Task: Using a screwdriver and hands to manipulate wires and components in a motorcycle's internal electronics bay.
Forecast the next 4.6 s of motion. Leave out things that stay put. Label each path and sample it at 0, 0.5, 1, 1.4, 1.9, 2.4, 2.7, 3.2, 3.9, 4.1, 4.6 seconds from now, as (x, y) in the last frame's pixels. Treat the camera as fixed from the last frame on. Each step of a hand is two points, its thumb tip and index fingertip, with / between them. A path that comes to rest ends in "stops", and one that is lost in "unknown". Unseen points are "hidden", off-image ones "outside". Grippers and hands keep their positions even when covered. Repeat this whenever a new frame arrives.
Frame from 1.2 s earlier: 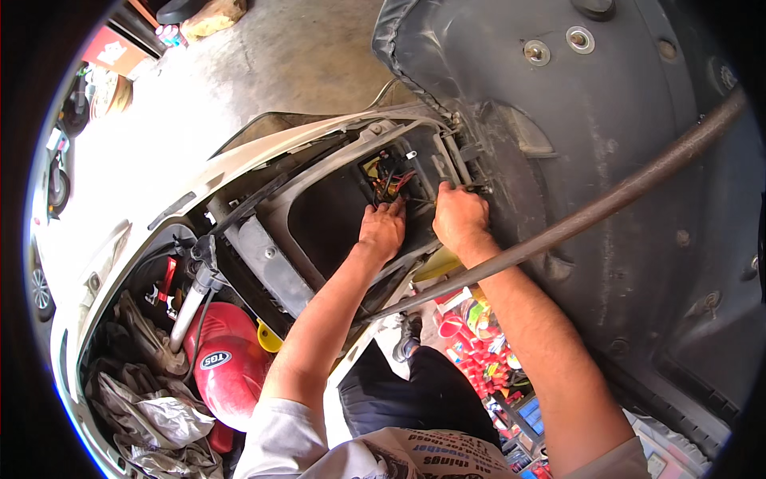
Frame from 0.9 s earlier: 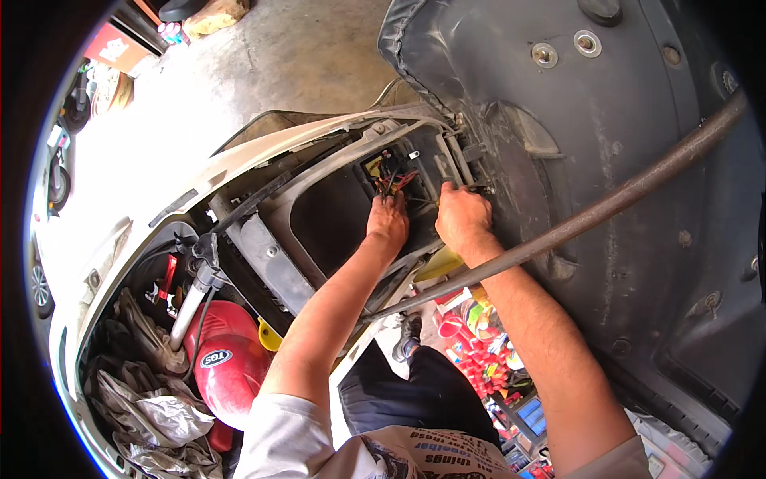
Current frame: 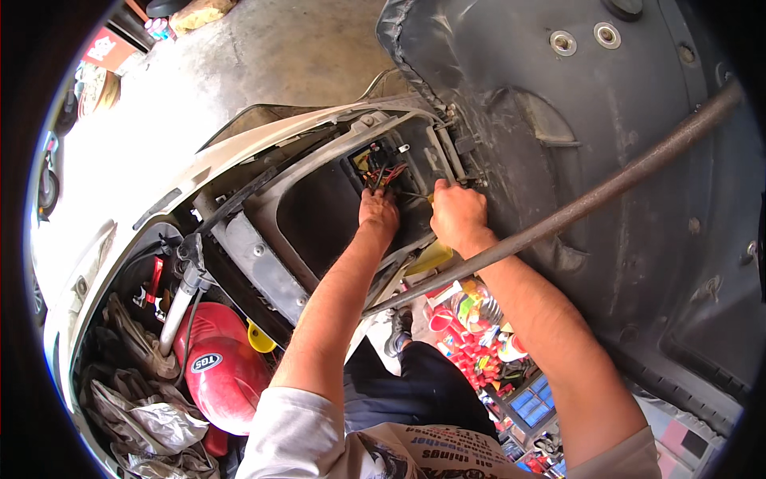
long rusty metal rod: (553, 224) (553, 224) (579, 131) (564, 109) (572, 129) (608, 207) (611, 227) (602, 212) (600, 205) (596, 201) (560, 190)
yellow-handled screwdriver: (429, 198) (432, 201) hidden hidden hidden hidden hidden hidden hidden hidden (440, 265)
black hinged scooter seat: (646, 174) (646, 174) (646, 174) (646, 174) (646, 174) (646, 174) (742, 197) stops
left hand: (394, 206)/(392, 198) (385, 217)/(388, 211) (434, 249)/(445, 223) (449, 251)/(460, 251) (466, 269)/(471, 270) (500, 295)/(496, 295) (502, 310)/(500, 308) (499, 309)/(495, 309) (496, 302)/(494, 304) (490, 308)/(487, 297) (385, 338)/(384, 327)
right hand: (443, 206)/(445, 194) (444, 213)/(446, 195) (422, 194)/(424, 189) (412, 202)/(419, 192) (417, 197)/(421, 190) (422, 194)/(423, 183) (415, 187)/(416, 185) (417, 192)/(416, 185) (410, 198)/(416, 194) (409, 214)/(416, 205) (453, 303)/(461, 285)

